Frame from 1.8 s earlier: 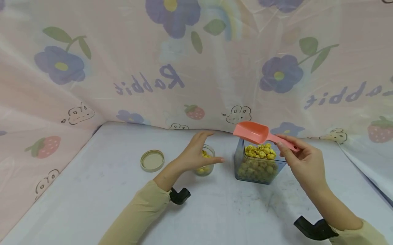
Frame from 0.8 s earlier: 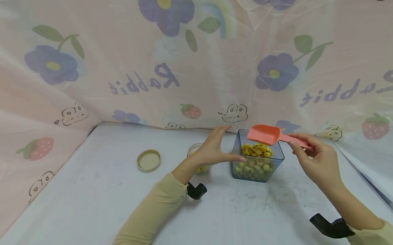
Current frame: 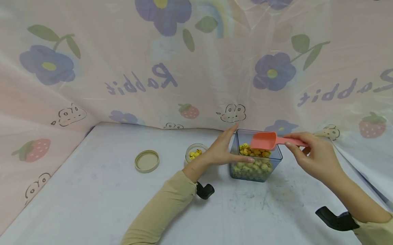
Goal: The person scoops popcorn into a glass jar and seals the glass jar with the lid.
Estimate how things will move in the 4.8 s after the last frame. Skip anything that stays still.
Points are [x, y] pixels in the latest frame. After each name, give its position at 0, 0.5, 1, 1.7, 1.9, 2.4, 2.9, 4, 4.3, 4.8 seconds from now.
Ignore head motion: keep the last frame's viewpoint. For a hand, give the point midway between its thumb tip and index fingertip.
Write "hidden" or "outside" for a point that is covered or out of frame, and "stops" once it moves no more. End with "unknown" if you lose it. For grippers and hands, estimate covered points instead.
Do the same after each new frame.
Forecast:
pink plastic scoop: [269, 141] [267, 141] [263, 141] [260, 142] [259, 141] [255, 141] [254, 143] [252, 147] stops
right hand: [289, 141] [284, 142] [277, 141] [270, 138] [270, 137] [259, 135] [267, 137] [261, 146] [263, 141] [264, 144]

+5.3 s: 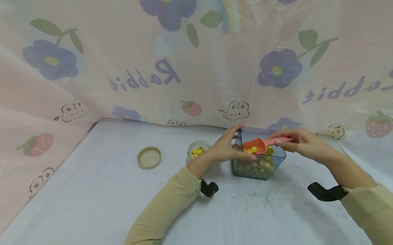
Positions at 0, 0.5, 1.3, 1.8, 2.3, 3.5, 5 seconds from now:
pink plastic scoop: [260, 146] [262, 146] [264, 145] [265, 143] [266, 142] [256, 144] [235, 151]
right hand: [276, 143] [280, 143] [284, 143] [286, 144] [287, 144] [282, 148] [255, 154]

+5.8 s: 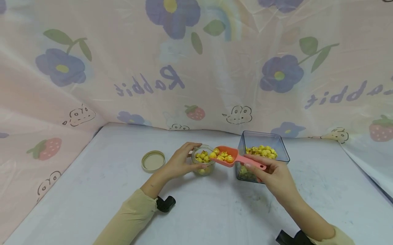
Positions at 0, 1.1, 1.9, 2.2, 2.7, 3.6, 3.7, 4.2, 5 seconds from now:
pink plastic scoop: [232, 157] [228, 156] [231, 161] [231, 161] [233, 155] [260, 142] [263, 141] [273, 142] [284, 147]
left hand: [205, 156] [205, 155] [205, 155] [205, 155] [205, 156] [222, 148] [226, 147] [237, 147] [252, 142]
right hand: [248, 161] [241, 157] [246, 167] [247, 168] [252, 164] [281, 151] [285, 150] [295, 151] [308, 150]

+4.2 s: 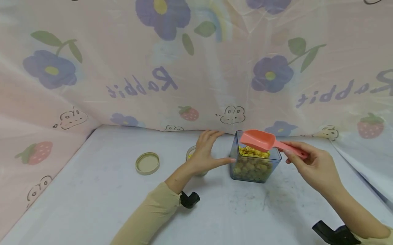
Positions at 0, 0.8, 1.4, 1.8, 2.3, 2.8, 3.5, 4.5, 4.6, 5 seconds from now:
pink plastic scoop: [265, 142] [276, 145] [279, 148] [279, 147] [275, 147] [266, 150] [259, 154] [258, 150] stops
left hand: [230, 147] [245, 142] stops
right hand: [287, 149] [299, 148] [300, 150] [299, 147] [289, 145] [278, 146] [271, 152] [273, 149] [275, 149] [278, 148]

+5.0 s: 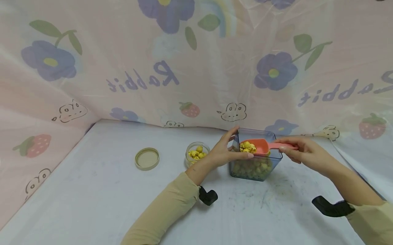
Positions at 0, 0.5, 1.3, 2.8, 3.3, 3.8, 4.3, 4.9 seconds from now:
pink plastic scoop: [261, 146] [263, 143] [264, 141] [249, 137] [241, 137] [232, 141] [224, 149] [223, 154]
left hand: [248, 139] [247, 139] [247, 139] [221, 140] [212, 143] [205, 148] [200, 153] [199, 152]
right hand: [280, 147] [283, 146] [284, 145] [270, 138] [262, 140] [252, 147] [242, 154] [237, 161]

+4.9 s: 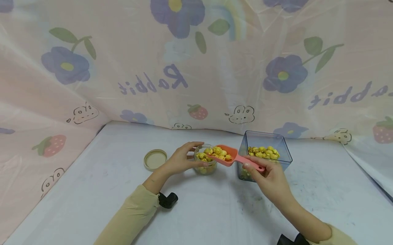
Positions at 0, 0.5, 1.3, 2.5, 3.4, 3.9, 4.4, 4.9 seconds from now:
pink plastic scoop: [232, 157] [229, 158] [227, 155] [234, 147] [252, 136] [266, 139] [272, 142] [269, 146]
right hand: [246, 163] [243, 164] [240, 159] [249, 150] [272, 141] [286, 144] [291, 147] [285, 150]

